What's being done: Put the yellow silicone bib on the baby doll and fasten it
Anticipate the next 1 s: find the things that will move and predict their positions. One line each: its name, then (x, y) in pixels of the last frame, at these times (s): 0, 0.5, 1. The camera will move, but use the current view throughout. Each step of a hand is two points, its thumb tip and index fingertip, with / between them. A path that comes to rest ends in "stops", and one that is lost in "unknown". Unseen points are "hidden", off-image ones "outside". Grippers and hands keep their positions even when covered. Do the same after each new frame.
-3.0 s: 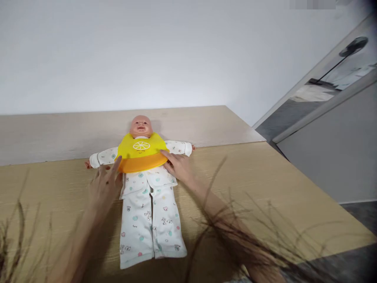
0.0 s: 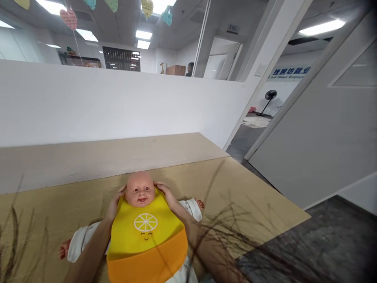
baby doll in white pajamas: (147, 252) (146, 239) (146, 248)
left hand: (127, 192)/(131, 185) (125, 205)/(130, 192) (132, 203)/(133, 192)

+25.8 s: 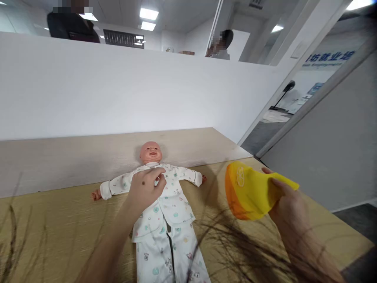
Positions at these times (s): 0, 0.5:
yellow silicone bib: (252, 191) (179, 180)
right hand: (270, 178)/(264, 170) (211, 147)/(204, 143)

